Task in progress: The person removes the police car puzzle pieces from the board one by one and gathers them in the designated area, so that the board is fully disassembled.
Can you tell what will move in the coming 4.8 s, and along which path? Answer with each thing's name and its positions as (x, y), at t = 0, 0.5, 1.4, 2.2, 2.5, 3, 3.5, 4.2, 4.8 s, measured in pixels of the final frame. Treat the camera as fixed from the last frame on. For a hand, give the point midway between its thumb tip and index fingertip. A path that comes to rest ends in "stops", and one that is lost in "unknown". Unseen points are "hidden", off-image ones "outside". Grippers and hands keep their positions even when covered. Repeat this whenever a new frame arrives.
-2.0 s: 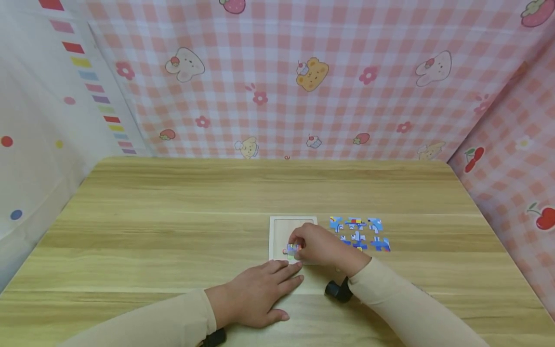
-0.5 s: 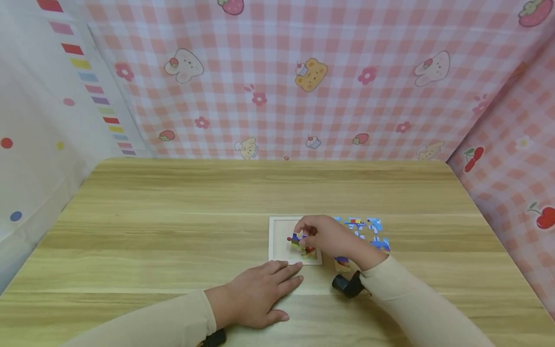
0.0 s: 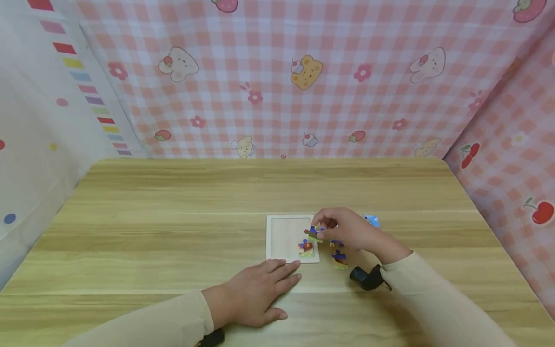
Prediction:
blue, red and green puzzle edge piece: (314, 234) (336, 236) (360, 253) (359, 259) stops
right hand: (312, 228) (333, 229) (353, 248) (354, 256) (353, 257) (352, 256) (352, 257) (342, 235) (319, 229)

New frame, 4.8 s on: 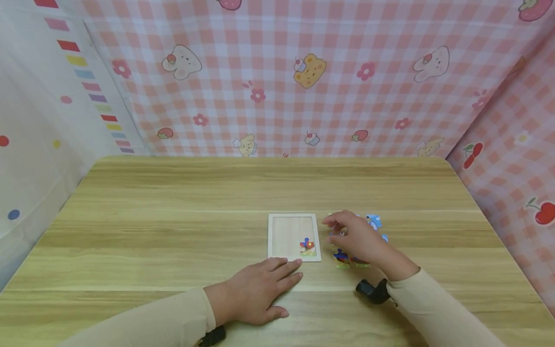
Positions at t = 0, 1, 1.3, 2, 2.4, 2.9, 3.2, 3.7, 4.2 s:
red, blue and yellow puzzle corner piece: (308, 248) (307, 246) (307, 247) (307, 246) (307, 247) (315, 243) (332, 239) (354, 238) (371, 246)
right hand: (321, 228) (306, 242) (306, 243) (305, 243) (306, 242) (314, 236) (330, 231) (349, 231) (363, 238)

